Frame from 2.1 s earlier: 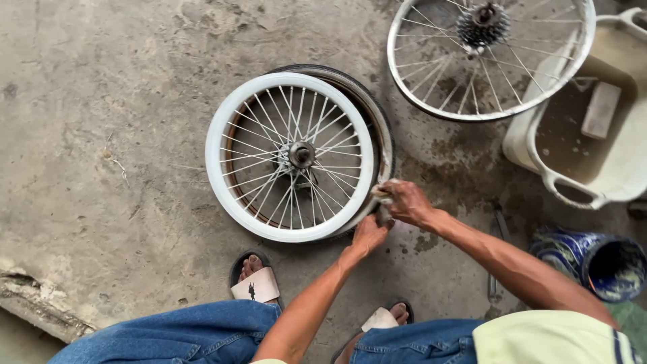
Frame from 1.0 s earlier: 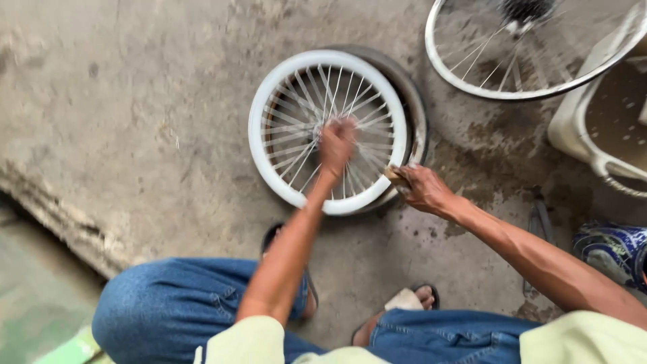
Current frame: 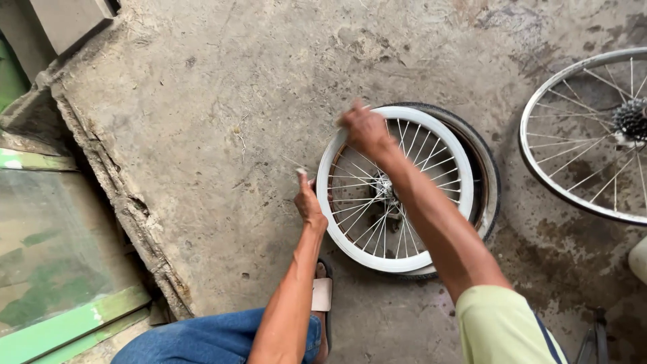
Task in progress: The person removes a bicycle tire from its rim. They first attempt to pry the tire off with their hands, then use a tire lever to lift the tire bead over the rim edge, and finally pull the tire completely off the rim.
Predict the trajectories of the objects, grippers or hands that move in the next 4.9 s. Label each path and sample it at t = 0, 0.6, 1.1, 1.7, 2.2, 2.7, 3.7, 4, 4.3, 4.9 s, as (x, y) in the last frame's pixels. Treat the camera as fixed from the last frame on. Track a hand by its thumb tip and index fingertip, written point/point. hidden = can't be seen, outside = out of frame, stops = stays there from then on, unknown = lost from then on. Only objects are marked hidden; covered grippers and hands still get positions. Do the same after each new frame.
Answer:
black bicycle tire with gray sidewall: (412, 191) (412, 191) (412, 191) (412, 191) (413, 190) (413, 190) (416, 198) (416, 199) (416, 199) (422, 202)
small dirty yellowish rag: (346, 120) (470, 166) (503, 258) hidden hidden hidden hidden hidden hidden hidden
left hand: (301, 170)/(323, 177) (317, 168)/(325, 179) (315, 155)/(315, 172) (323, 142)/(324, 162) (315, 155)/(322, 173) (312, 170)/(320, 180) (321, 219)/(324, 223) (319, 206)/(317, 211) (313, 207)/(312, 218) (322, 226)/(320, 239)
right hand: (348, 129)/(334, 121) (460, 177)/(473, 158) (506, 275)/(505, 258) outside (494, 214)/(510, 194) (485, 202)/(506, 204) (486, 221)/(509, 210) (488, 223)/(512, 208) (487, 220)/(505, 212) (488, 220)/(515, 210)

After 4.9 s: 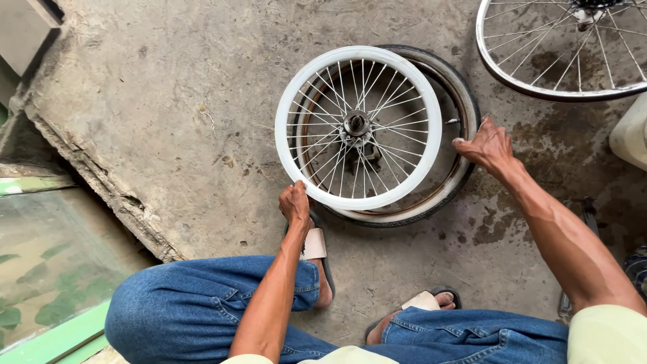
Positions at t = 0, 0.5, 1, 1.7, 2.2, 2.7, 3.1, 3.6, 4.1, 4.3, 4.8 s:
white spoked bicycle wheel: (358, 127) (360, 129) (360, 130) (364, 123) (363, 121) (373, 121) stops
black bicycle tire with gray sidewall: (387, 135) (386, 132) (385, 130) (379, 122) (358, 113) (369, 136) (364, 142) (382, 128) (378, 133) (379, 133) (383, 139)
left hand: (299, 183)/(301, 197) (310, 192)/(309, 206) (276, 151)/(281, 153) (294, 158)/(293, 154) (298, 156)/(290, 161) (300, 150)/(287, 155) (284, 153)/(270, 160) (297, 134)/(270, 131) (299, 143)/(269, 137) (300, 145)/(270, 136) (303, 146)/(276, 138)
right hand: (457, 139)/(485, 124) (455, 129)/(487, 107) (448, 117)/(480, 100) (437, 102)/(462, 84) (413, 117)/(432, 89) (452, 141)/(462, 128) (448, 135)/(456, 124) (467, 134)/(482, 123) (463, 137)/(475, 125) (463, 141)/(475, 131) (468, 145)/(482, 136)

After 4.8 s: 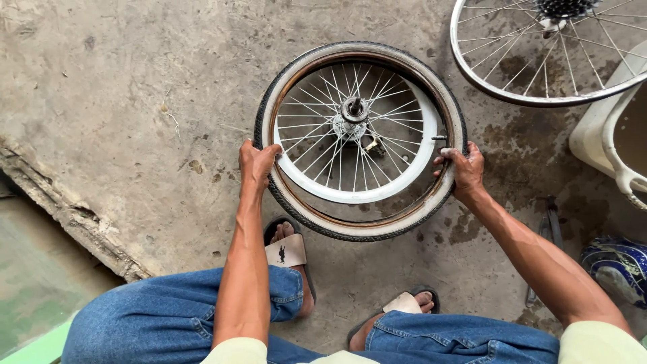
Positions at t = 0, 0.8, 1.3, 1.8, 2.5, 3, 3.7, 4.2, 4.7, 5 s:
black bicycle tire with gray sidewall: (360, 141) (362, 134) (363, 130) (356, 127) (359, 130) (355, 131) (369, 135) (367, 135) (360, 137) (359, 137)
left hand: (278, 149)/(248, 140) (279, 132)/(264, 131) (285, 124)/(267, 120) (275, 116)/(262, 116) (293, 111)/(255, 90) (408, 166)/(399, 149) (399, 153)/(400, 140) (397, 156)/(399, 142) (406, 166)/(403, 151) (407, 166)/(403, 151)
right hand: (443, 147)/(455, 138) (444, 151)/(453, 144) (438, 153)/(447, 148) (432, 150)/(441, 146) (432, 157)/(445, 152) (424, 159)/(441, 150) (412, 165)/(427, 149) (412, 162)/(427, 147) (413, 168)/(424, 155) (415, 168)/(424, 157)

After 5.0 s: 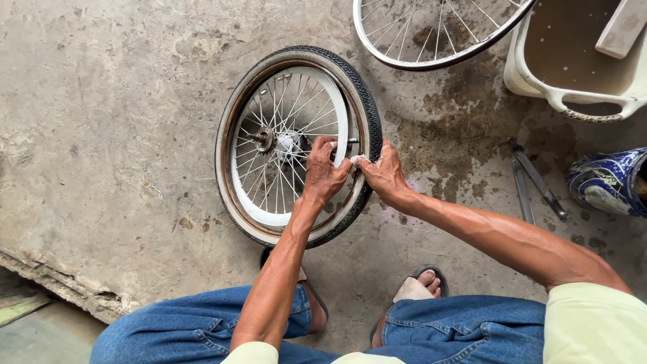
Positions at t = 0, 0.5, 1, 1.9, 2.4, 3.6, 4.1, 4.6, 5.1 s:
white spoked bicycle wheel: (288, 146) (287, 146) (290, 146) (295, 148) (296, 150) (293, 152) (299, 149) stops
left hand: (349, 158)/(341, 146) (348, 156)/(342, 144) (350, 161)/(347, 151) (359, 165)/(357, 157) (356, 169)/(354, 155) (351, 170)/(343, 157) (365, 171)/(359, 167) (365, 200)/(359, 190) (364, 201)/(356, 191)
right hand: (357, 156)/(364, 144) (357, 157)/(366, 144) (360, 140)/(386, 125) (370, 136)/(372, 138) (373, 139)/(370, 139) (370, 141)/(372, 142) (376, 141)/(376, 142) (379, 170)/(371, 177) (389, 178)/(399, 186)

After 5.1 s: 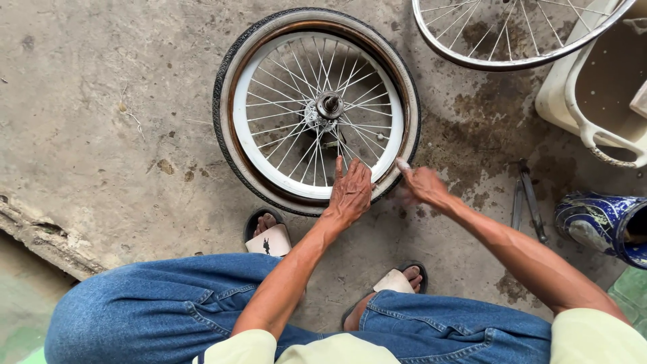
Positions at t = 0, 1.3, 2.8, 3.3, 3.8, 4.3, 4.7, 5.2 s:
left hand: (372, 185)/(366, 173) (367, 189)/(364, 177) (369, 172)/(366, 166) (365, 168)/(362, 166) (362, 170)/(359, 169) (366, 169)/(360, 166) (364, 168)/(361, 167) (358, 172)/(359, 170)
right hand: (401, 167)/(405, 178) (393, 175)/(378, 163) (391, 169)/(377, 152) (387, 184)/(374, 156) (388, 186)/(380, 167) (391, 180)/(385, 174) (393, 185)/(377, 154) (395, 171)/(372, 152)

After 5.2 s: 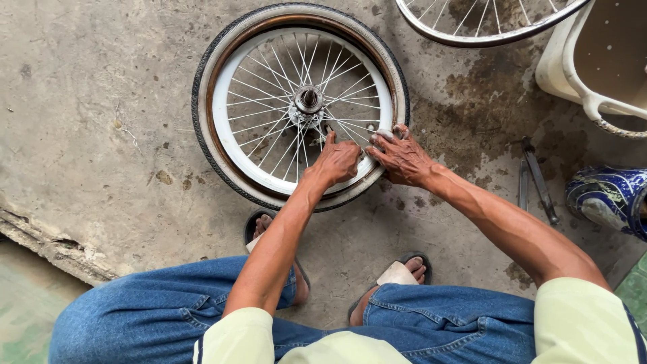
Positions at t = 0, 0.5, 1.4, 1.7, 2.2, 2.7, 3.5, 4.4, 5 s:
right hand: (389, 161)/(363, 144) (385, 162)/(363, 143) (385, 180)/(379, 164) (384, 176)/(385, 174) (387, 184)/(375, 171) (386, 180)/(375, 170) (385, 179)/(373, 166) (379, 192)/(373, 179) (379, 195)/(367, 180)

